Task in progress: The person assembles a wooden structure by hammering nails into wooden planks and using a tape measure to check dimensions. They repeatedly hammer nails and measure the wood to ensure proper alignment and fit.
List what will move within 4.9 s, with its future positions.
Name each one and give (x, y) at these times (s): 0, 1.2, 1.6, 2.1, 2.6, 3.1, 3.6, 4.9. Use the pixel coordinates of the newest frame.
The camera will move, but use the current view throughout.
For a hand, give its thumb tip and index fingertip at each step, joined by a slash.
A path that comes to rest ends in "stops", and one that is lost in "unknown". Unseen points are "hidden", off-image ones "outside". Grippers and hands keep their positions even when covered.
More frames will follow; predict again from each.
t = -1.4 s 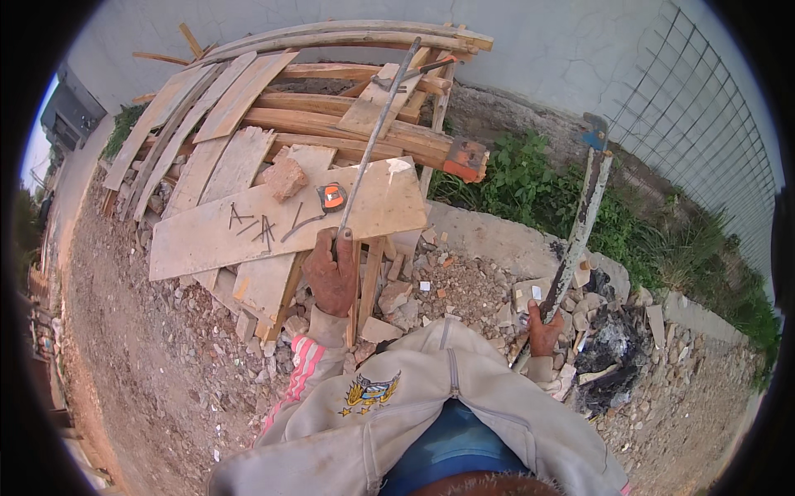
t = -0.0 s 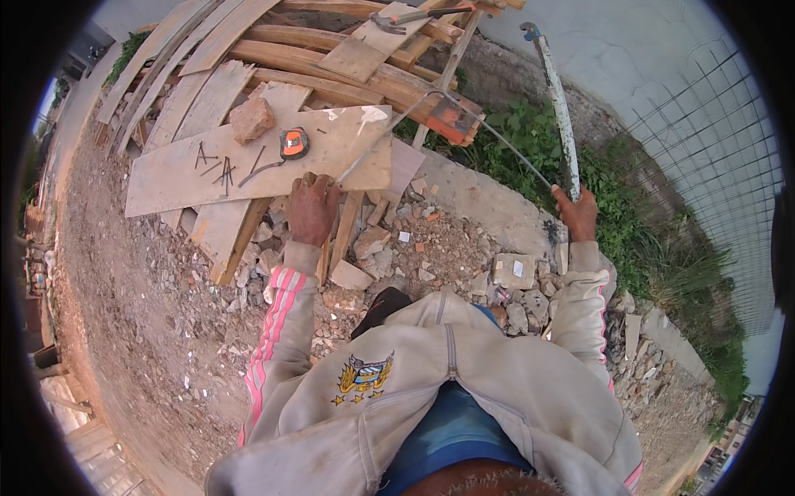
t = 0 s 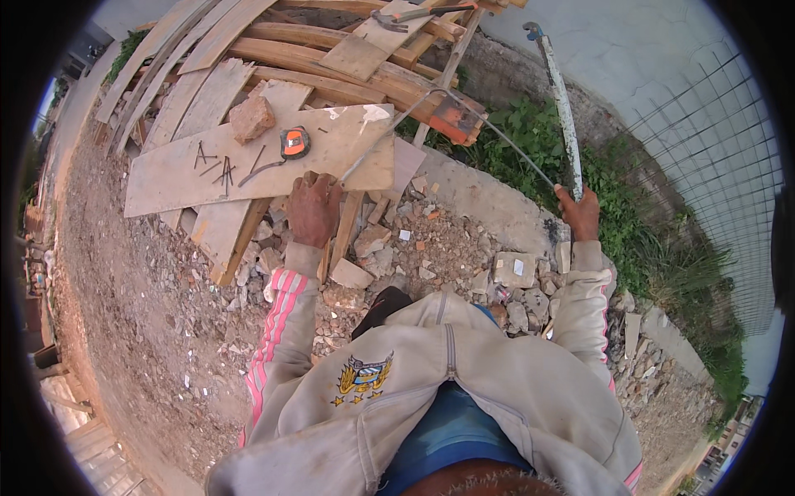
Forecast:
bent steel rebar rod: (436, 89) (421, 100) (404, 106) (410, 108) (414, 107) (420, 100) (428, 91) (520, 176)
white pipe rebar bender with blue tip: (570, 139) (563, 166) (541, 202) (518, 265) (502, 256) (475, 259) (434, 244) (371, 190)
left hand: (336, 187)/(329, 182) (394, 121)/(392, 111) (392, 121)/(390, 108) (396, 120)/(403, 100) (396, 118)/(403, 99) (400, 112)/(405, 99) (403, 109)/(404, 95) (391, 106)/(382, 101)
right hand: (558, 186)/(565, 196) (558, 203)/(559, 207) (556, 234)/(559, 232) (537, 294)/(547, 296) (519, 287)/(521, 283) (470, 266)/(472, 266) (435, 247)/(435, 248) (344, 177)/(346, 169)

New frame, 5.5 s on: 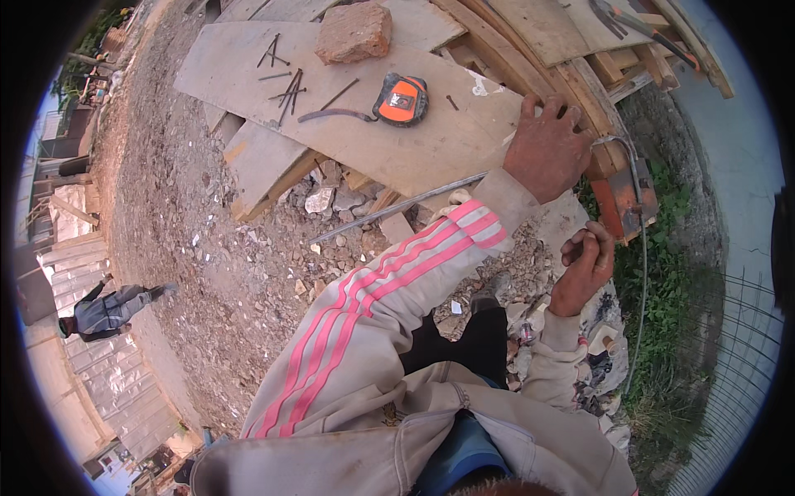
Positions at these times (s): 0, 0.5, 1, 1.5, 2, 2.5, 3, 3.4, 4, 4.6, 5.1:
bent steel rebar rod: (620, 139) (631, 143) (626, 143) (642, 232) (382, 207) (382, 207) (607, 133) (606, 134) (615, 144) (609, 143) (614, 152)
orange and black tape measure: (401, 100) (393, 88) (672, 218) (608, 175) (614, 182) (633, 317) (660, 304) (659, 302) (651, 309) (647, 308) (642, 314)
left hand: (583, 152)/(583, 138) (589, 144)/(586, 133) (596, 115)/(586, 116) (599, 145)/(583, 141) (604, 153)/(592, 145) (596, 130)/(580, 133) (587, 148)/(592, 132) (587, 149)/(588, 138) (591, 149)/(598, 128) (585, 146)/(597, 130) (589, 157)/(600, 142)
right hand: (589, 234)/(585, 223) (383, 104)/(411, 72) (696, 196)/(685, 154) (596, 176)/(619, 135) (603, 181)/(618, 139) (622, 317)/(633, 295) (655, 302)/(663, 288) (652, 301)/(659, 285) (643, 311)/(647, 294) (640, 309)/(645, 295) (632, 317)/(639, 299)

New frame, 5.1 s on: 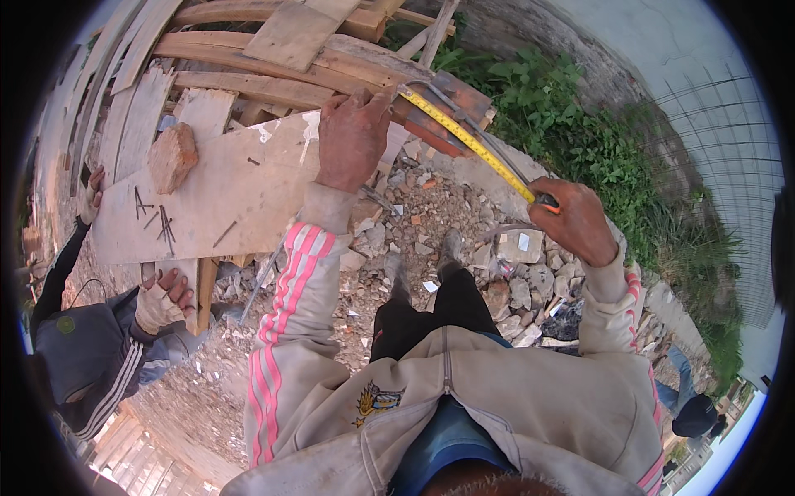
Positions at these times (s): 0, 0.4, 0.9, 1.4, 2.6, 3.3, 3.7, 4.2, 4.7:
bent steel rebar rod: (425, 83) (426, 84) (426, 84) (428, 89) (438, 97) (437, 84) (436, 85) (434, 87) (441, 88)
orange and black tape measure: (547, 202) (547, 203) (548, 204) (549, 210) (553, 216) (561, 209) (560, 207) (555, 209) (557, 214)

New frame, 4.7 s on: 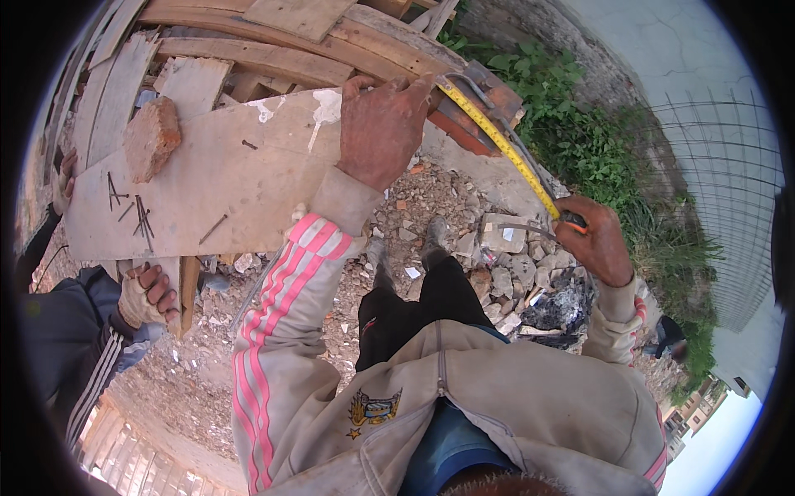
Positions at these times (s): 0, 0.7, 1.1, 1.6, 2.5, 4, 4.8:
bent steel rebar rod: (465, 78) (463, 79) (463, 79) (465, 80) (462, 73) (469, 77) (534, 163)
orange and black tape measure: (573, 222) (568, 220) (567, 214) (568, 215) (507, 109) (116, 113) (116, 113)
left hand: (423, 100)/(428, 77) (421, 102)/(425, 82) (420, 99)/(421, 83) (423, 101)/(428, 79) (445, 97)/(434, 96) (451, 101)/(448, 99) (434, 99)/(428, 95)
right hand: (562, 228)/(560, 206) (561, 229)/(559, 209) (560, 225)/(556, 207) (561, 226)/(560, 208) (495, 121)/(476, 70) (386, 237)/(370, 253) (331, 143)/(324, 146)

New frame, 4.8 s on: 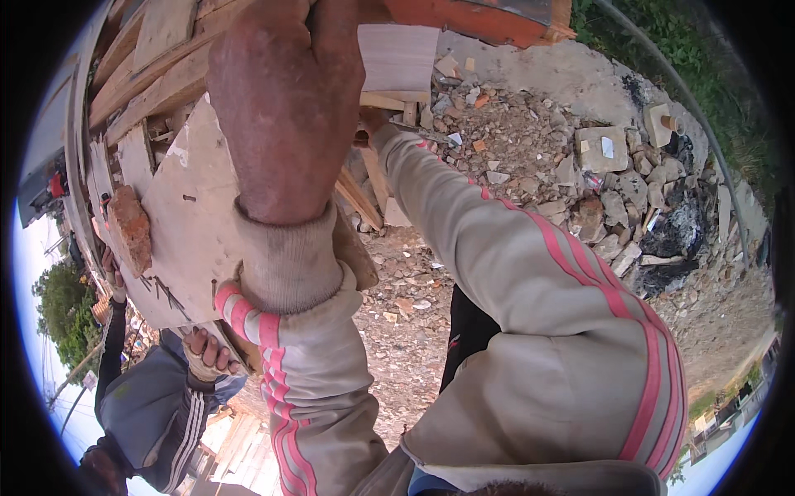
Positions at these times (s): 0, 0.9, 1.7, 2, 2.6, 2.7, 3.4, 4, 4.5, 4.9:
bent steel rebar rod: (640, 37) outside outside outside outside outside outside outside outside outside
white pipe rebar bender with blue tip: hidden (643, 253) hidden (693, 46) outside outside outside outside outside (716, 51)
left hand: outside (327, 4)/outside outside (347, 6)/outside (353, 14)/outside (348, 18)/outside (343, 11)/outside (346, 8)/outside (338, 4)/outside outside
right hand: (360, 109)/(355, 115) (642, 317)/(646, 312) (756, 249)/(759, 248) (758, 156)/(762, 150) unknown

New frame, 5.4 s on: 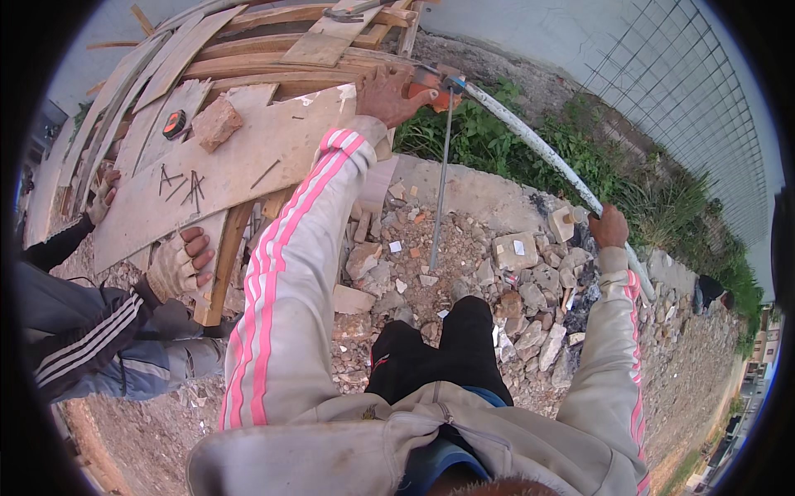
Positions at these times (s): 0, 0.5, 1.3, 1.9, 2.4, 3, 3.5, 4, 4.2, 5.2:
bent steel rebar rod: (422, 67) (423, 63) (415, 65) (414, 63) (418, 68) (421, 68) (421, 63) (425, 56) (422, 62) (404, 67)
white pipe rebar bender with blue tip: (571, 177) (554, 171) (557, 219) (553, 207) (550, 201) (555, 228) (541, 205) (526, 200) (503, 228) (376, 212)
left hand: (433, 97)/(406, 68) (419, 164)/(406, 114) (397, 164)/(397, 120) (396, 195)/(384, 184) (389, 184)/(384, 191) (381, 175)/(378, 181) (388, 186)/(380, 192) (372, 165)/(345, 145) (373, 190)/(345, 145) (283, 102)/(278, 83)
right hand: (591, 216)/(601, 210) (583, 205)/(591, 206) (560, 238)/(580, 256) (569, 241)/(575, 252) (567, 242)/(581, 264) (559, 242)/(576, 256) (556, 247)/(570, 247) (536, 260)/(538, 262) (513, 274)/(516, 273) (379, 215)/(375, 222)

